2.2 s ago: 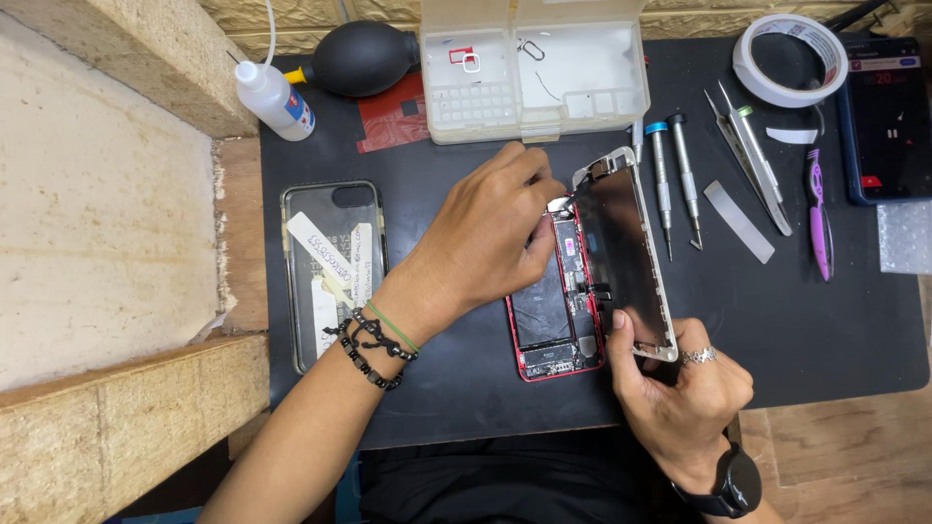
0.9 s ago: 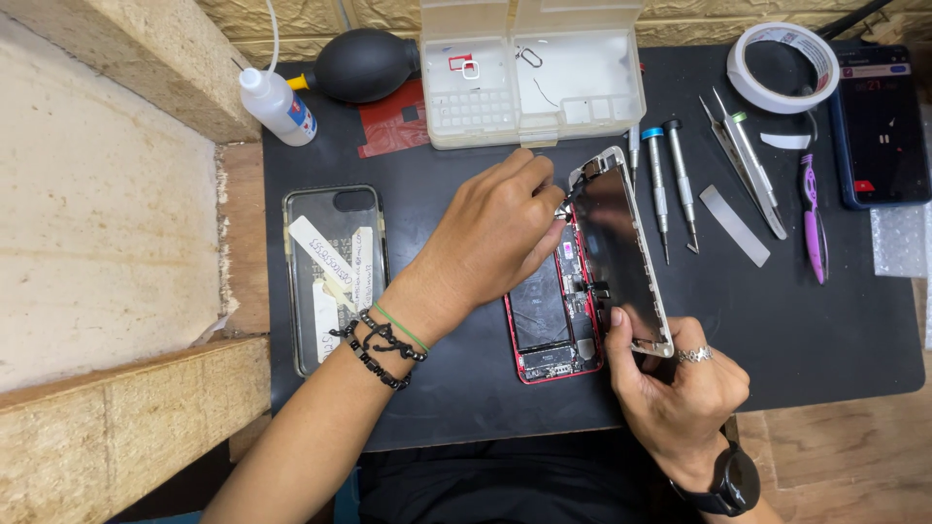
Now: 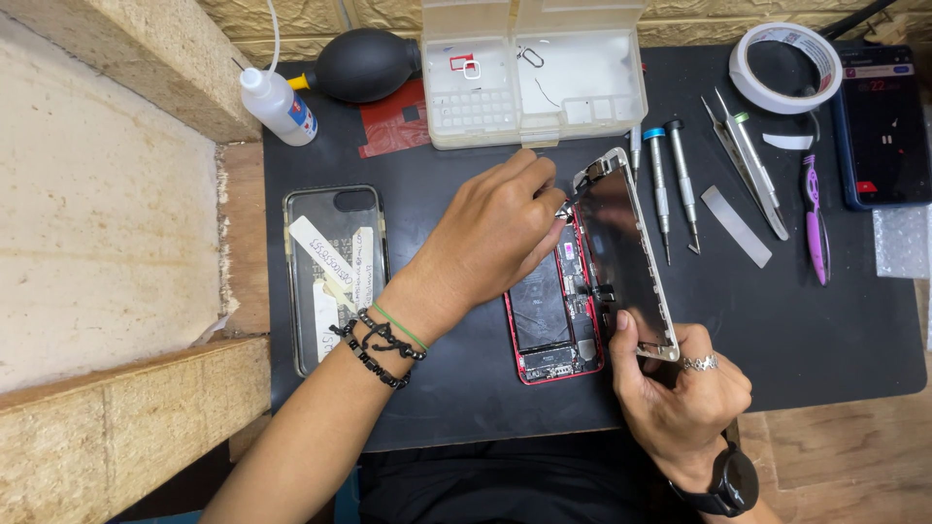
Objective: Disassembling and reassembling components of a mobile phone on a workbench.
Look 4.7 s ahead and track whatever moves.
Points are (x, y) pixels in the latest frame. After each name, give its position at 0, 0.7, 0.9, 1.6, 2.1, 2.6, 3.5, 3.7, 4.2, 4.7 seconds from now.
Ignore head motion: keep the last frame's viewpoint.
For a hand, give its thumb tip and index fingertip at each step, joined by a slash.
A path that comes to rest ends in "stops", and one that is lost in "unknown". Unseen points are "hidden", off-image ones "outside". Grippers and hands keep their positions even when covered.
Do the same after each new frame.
white-framed phone screen assembly: (628, 255) (625, 256) (627, 256) (628, 256) (627, 258) (628, 260) (628, 257) (628, 255) (624, 253) (637, 238)
left hand: (556, 222)/(537, 221) (550, 217)/(537, 222) (545, 216)/(534, 223) (560, 220)/(538, 221) (557, 220)/(539, 221) (555, 218)/(539, 223) (518, 219)/(537, 221) (515, 219)/(535, 221) (519, 408)/(541, 185) (576, 395)/(529, 202)
right hand: (623, 316)/(654, 347) (622, 314)/(649, 355) (625, 312)/(651, 354) (625, 312)/(655, 351) (623, 313)/(651, 332) (624, 311)/(651, 334) (625, 312)/(650, 332) (625, 313)/(652, 335) (627, 314)/(642, 317) (654, 300)/(668, 306)

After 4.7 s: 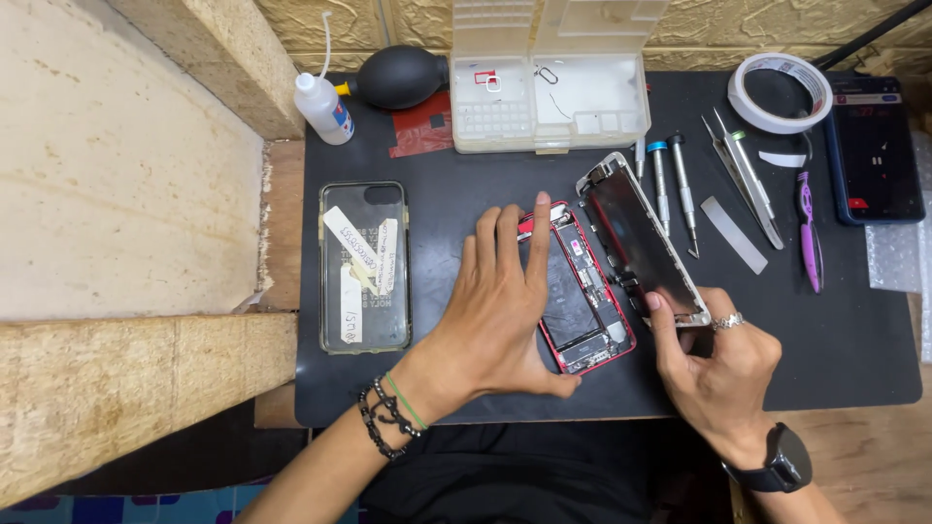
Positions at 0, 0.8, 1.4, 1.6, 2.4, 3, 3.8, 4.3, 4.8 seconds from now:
left hand: (581, 385)/(543, 198) (644, 383)/(514, 239) (561, 269)/(514, 182) (553, 227)/(543, 156) (522, 230)/(549, 176) (531, 248)/(521, 236) (522, 236)/(527, 227) (492, 222)/(529, 239) (487, 226)/(529, 244)
right hand: (657, 297)/(670, 303) (669, 277)/(677, 279) (673, 263)/(683, 264) (673, 262)/(685, 261) (679, 261)/(707, 241) (673, 262)/(703, 244) stops

